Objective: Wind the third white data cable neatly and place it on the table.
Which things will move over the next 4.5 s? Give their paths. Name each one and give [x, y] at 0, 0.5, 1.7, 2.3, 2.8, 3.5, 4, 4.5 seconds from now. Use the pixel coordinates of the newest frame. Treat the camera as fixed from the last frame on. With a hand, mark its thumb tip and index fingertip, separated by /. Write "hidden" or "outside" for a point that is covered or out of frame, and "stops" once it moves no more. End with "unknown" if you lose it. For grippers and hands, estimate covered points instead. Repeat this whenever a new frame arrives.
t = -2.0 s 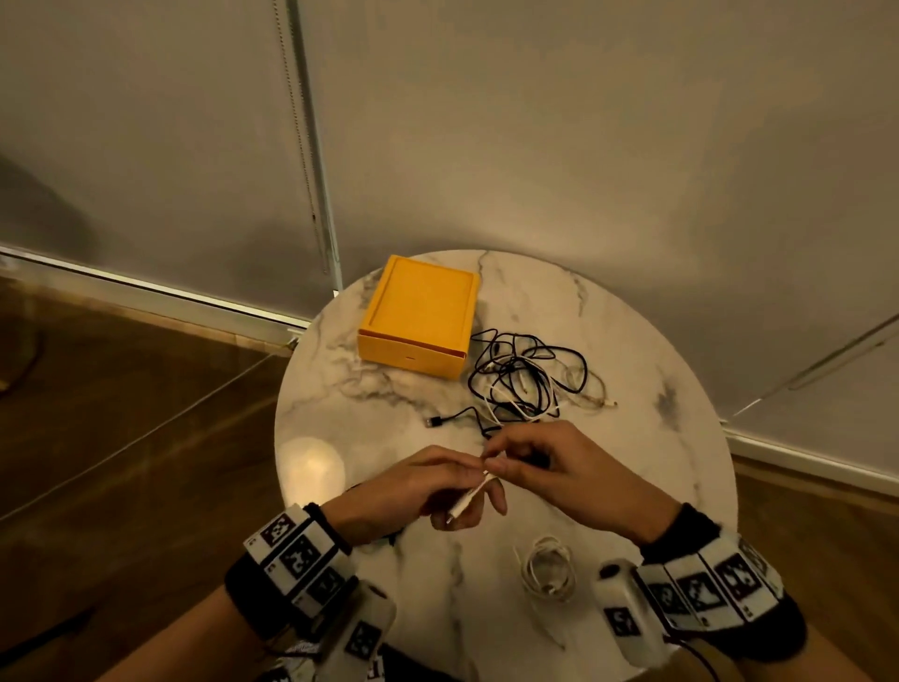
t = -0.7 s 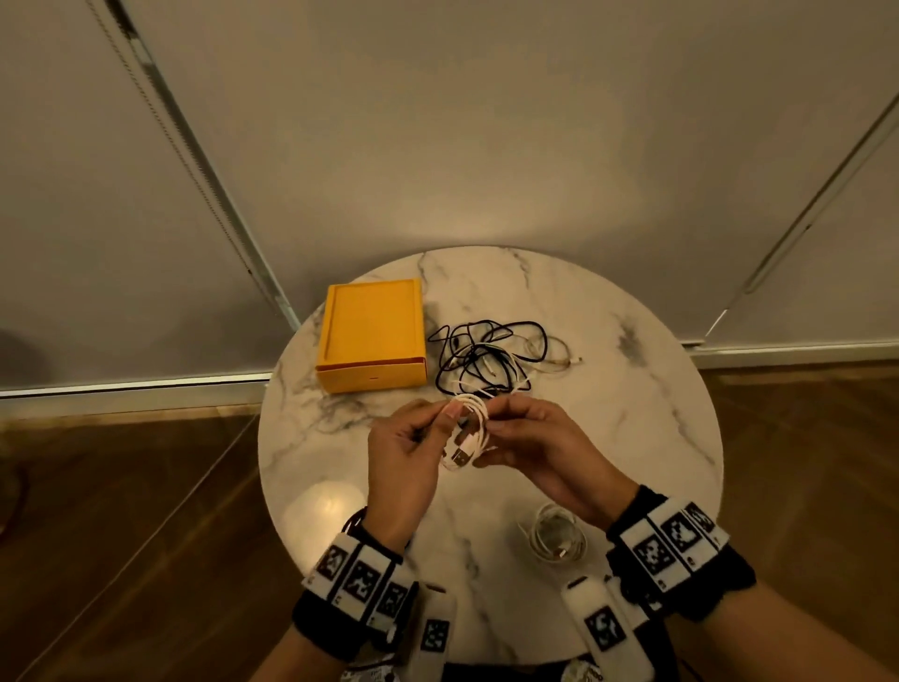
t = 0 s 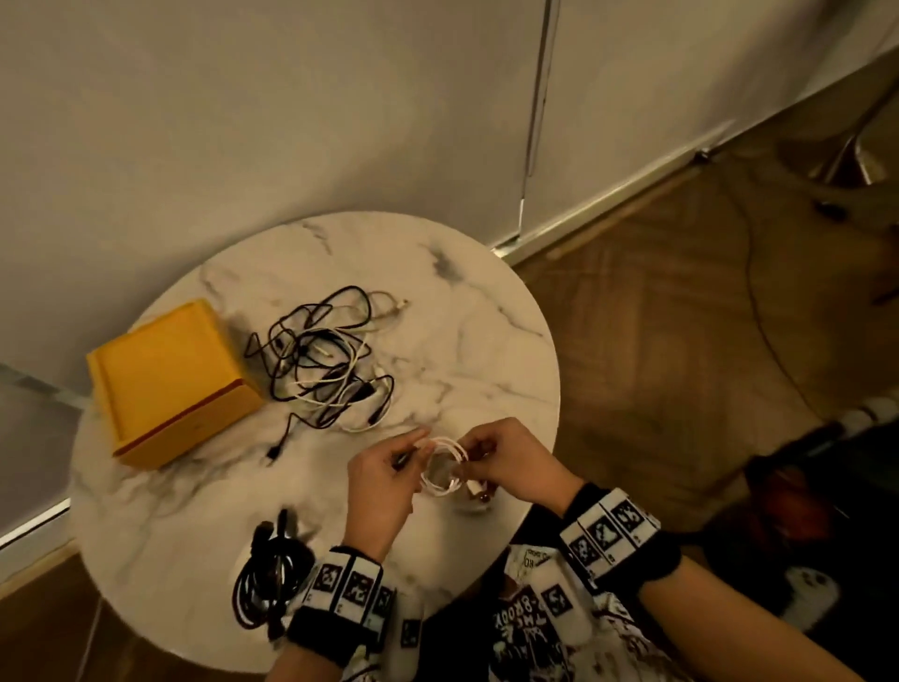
white data cable: [444, 467] [443, 472] [440, 466] [441, 468] [439, 471] [442, 475] [426, 464] [418, 444]
left hand: [426, 444]/[433, 432] [437, 461]/[426, 461] [438, 464]/[417, 450] [435, 472]/[427, 468] [429, 481]/[419, 468] [436, 483]/[432, 476] [416, 450]/[416, 434] [407, 440]/[382, 417]
right hand: [454, 472]/[456, 465] [450, 469]/[458, 461] [463, 469]/[464, 459] [455, 478]/[457, 462] [456, 479]/[457, 471] [460, 486]/[460, 483] [425, 470]/[414, 471] [428, 450]/[418, 447]

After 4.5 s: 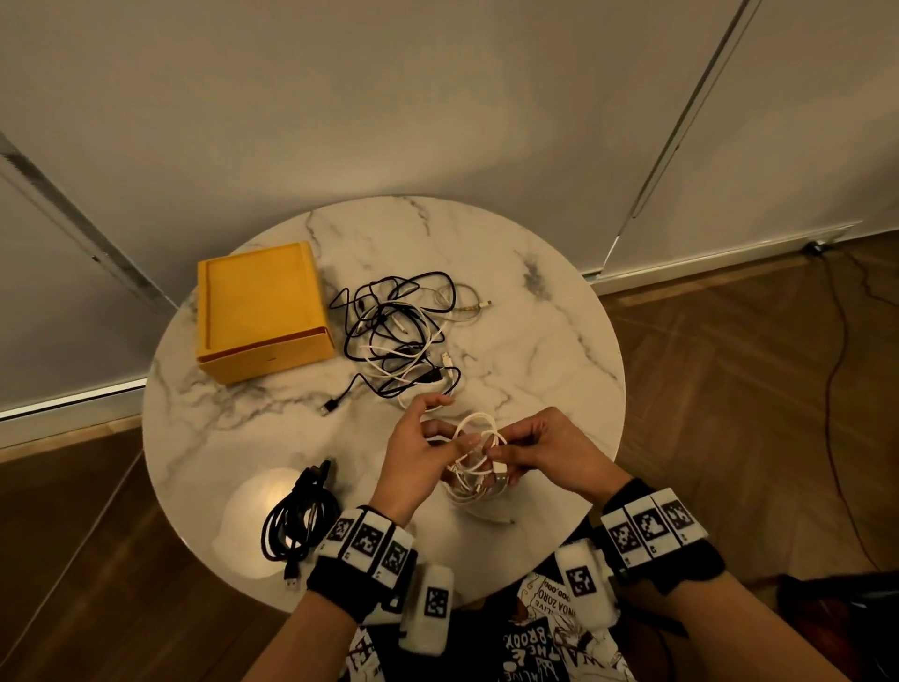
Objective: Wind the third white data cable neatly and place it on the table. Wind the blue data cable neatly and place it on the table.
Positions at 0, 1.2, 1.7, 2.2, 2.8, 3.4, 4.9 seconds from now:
white data cable: [476, 443] [474, 460] [474, 472] [460, 485] stops
dark blue data cable: [377, 361] [377, 361] [377, 361] [377, 361] [391, 379] [384, 290] [386, 324]
left hand: [474, 436]/[455, 405] [466, 442]/[456, 449] [466, 464]/[443, 462] [392, 429]/[410, 421] [361, 432]/[373, 417] [388, 245]/[400, 258] [295, 349]/[322, 369]
right hand: [491, 452]/[481, 446] [496, 461]/[493, 458] [503, 472]/[507, 467] [514, 442]/[509, 417] [519, 445]/[516, 419] [446, 321]/[445, 268] [495, 351]/[504, 329]

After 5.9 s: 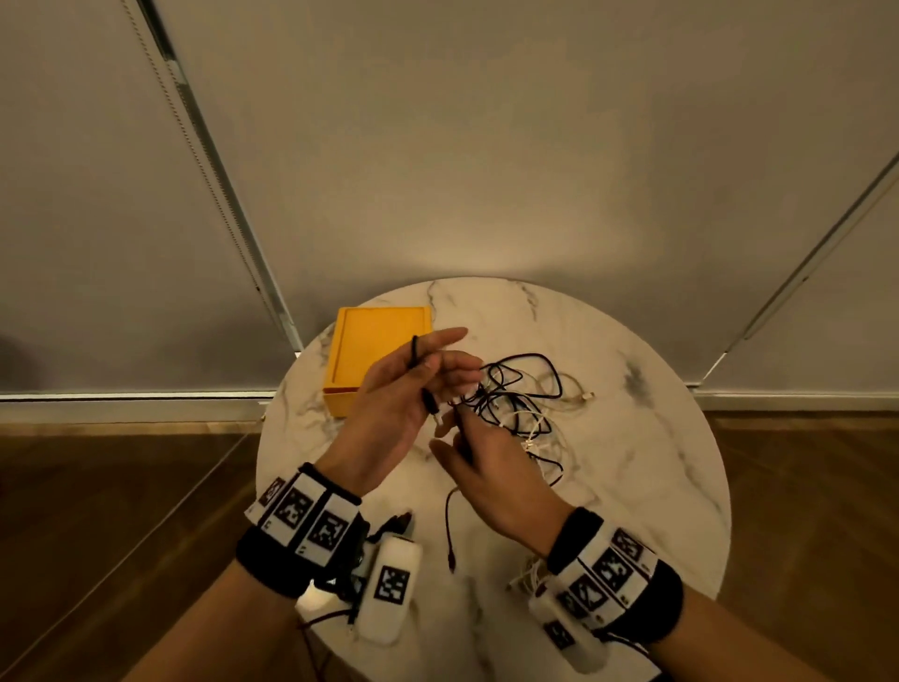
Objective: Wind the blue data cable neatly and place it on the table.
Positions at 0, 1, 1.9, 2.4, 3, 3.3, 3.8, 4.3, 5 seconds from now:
dark blue data cable: [438, 411] [453, 527] [457, 547] [454, 539] [447, 519] [456, 510] [453, 489] [446, 506] [454, 538]
left hand: [434, 357]/[462, 334] [444, 477]/[426, 531] [452, 504]/[460, 531] [444, 503]/[463, 525] [432, 490]/[442, 490] [439, 476]/[449, 472] [422, 447]/[442, 446] [454, 484]/[457, 477] [451, 532]/[473, 545]
right hand: [432, 440]/[439, 437] [446, 482]/[450, 485] [461, 495]/[468, 522] [467, 499]/[465, 516] [469, 497]/[461, 496] [465, 488]/[452, 487] [442, 506]/[445, 549] [441, 569]/[436, 561] [473, 531]/[451, 511]

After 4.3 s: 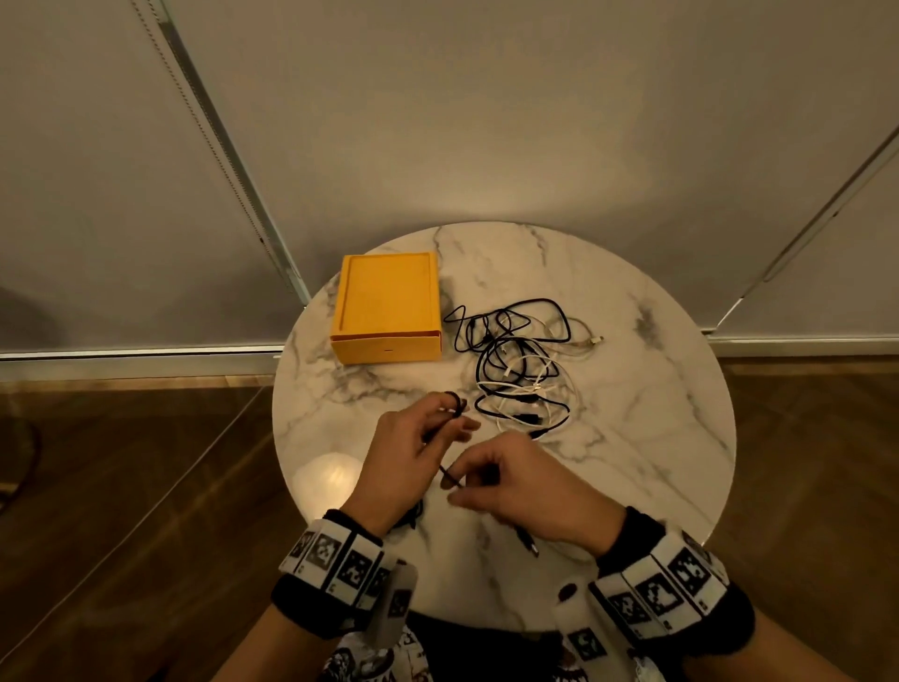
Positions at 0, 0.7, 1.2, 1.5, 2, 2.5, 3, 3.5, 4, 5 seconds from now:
dark blue data cable: [452, 439] [459, 468] [457, 458] [443, 445] [460, 443] [471, 444] [497, 445] [524, 493] [528, 548] [380, 495]
left hand: [460, 420]/[463, 414] [457, 463]/[478, 475] [452, 427]/[460, 449] [424, 414]/[435, 433] [443, 409]/[452, 437] [462, 402]/[473, 422] [485, 408]/[490, 424] [511, 459]/[515, 456] [523, 523]/[527, 519] [376, 477]/[374, 473]
right hand: [448, 496]/[443, 490] [478, 462]/[458, 444] [469, 439]/[468, 457] [472, 451]/[468, 455] [485, 438]/[470, 441] [477, 449]/[467, 439] [484, 439]/[482, 462] [529, 477]/[525, 487] [535, 543]/[533, 544] [508, 541]/[500, 550]

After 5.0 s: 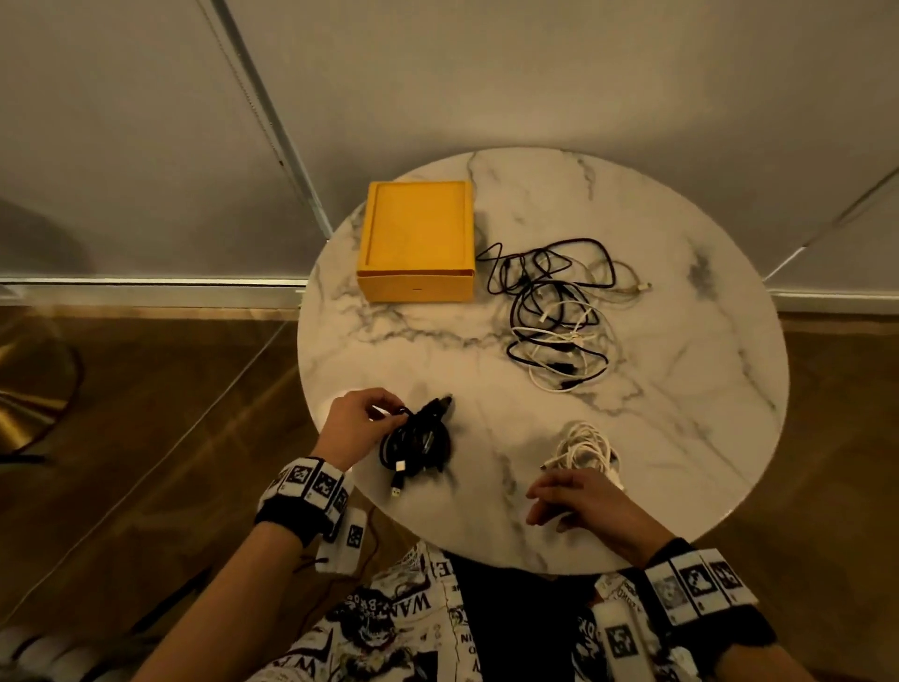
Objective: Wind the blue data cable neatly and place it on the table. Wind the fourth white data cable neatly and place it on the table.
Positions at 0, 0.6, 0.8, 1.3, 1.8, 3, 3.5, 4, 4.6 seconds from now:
white data cable: [562, 342] [562, 342] [568, 340] [639, 153] outside [648, 186] [509, 283] [578, 329] [508, 403]
left hand: [403, 419]/[402, 415] [464, 346]/[489, 345] [533, 344]/[545, 326] [637, 51]/[640, 68] outside [416, 204]/[414, 251] [456, 294]/[449, 318] [567, 353]/[576, 403] [463, 310]/[485, 311]
right hand: [537, 490]/[529, 498] [631, 463]/[633, 436] [616, 474]/[618, 459] [671, 330]/[668, 300] [598, 287]/[595, 303] outside [549, 297]/[539, 276] [589, 276]/[582, 288] [501, 418]/[500, 418]

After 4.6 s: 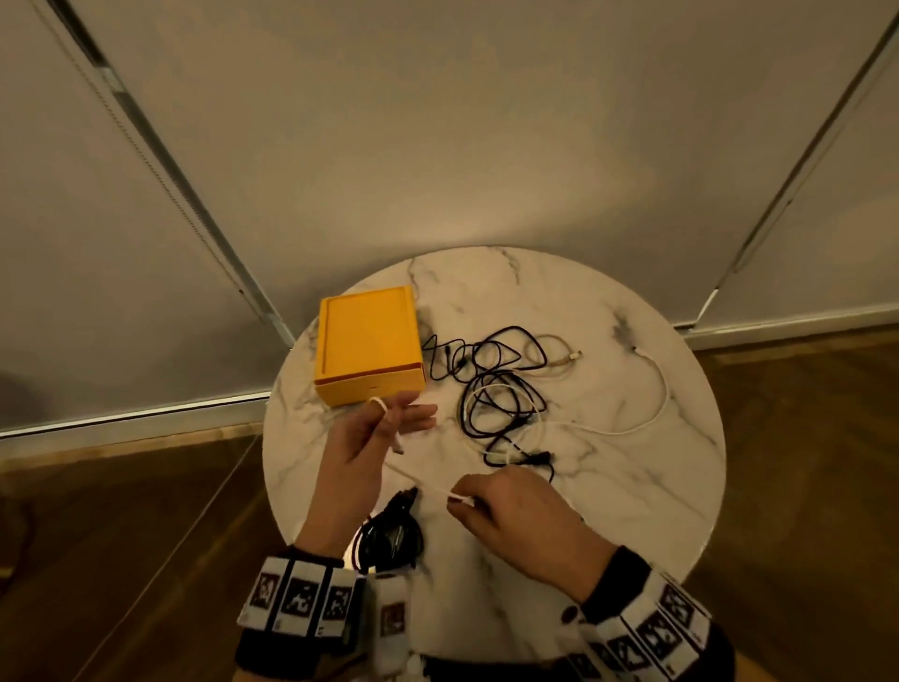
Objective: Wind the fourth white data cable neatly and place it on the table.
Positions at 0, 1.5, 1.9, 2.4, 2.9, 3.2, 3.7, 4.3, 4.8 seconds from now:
white data cable: [452, 485] [477, 446] [408, 406] [428, 426] [430, 431] [395, 377] [449, 490] [419, 449] [429, 480]
left hand: [397, 407]/[418, 404] [486, 445]/[515, 493] [390, 370]/[433, 360] [442, 398]/[451, 439] [421, 415]/[455, 432] [408, 370]/[439, 359] [458, 498]/[446, 532] [426, 435]/[454, 426] [450, 474]/[447, 520]
right hand: [447, 501]/[450, 501] [492, 412]/[488, 407] [442, 433]/[418, 440] [436, 460]/[432, 470] [449, 407]/[457, 437] [419, 471]/[420, 481] [468, 480]/[484, 485] [428, 545]/[410, 549] [442, 528]/[444, 528]

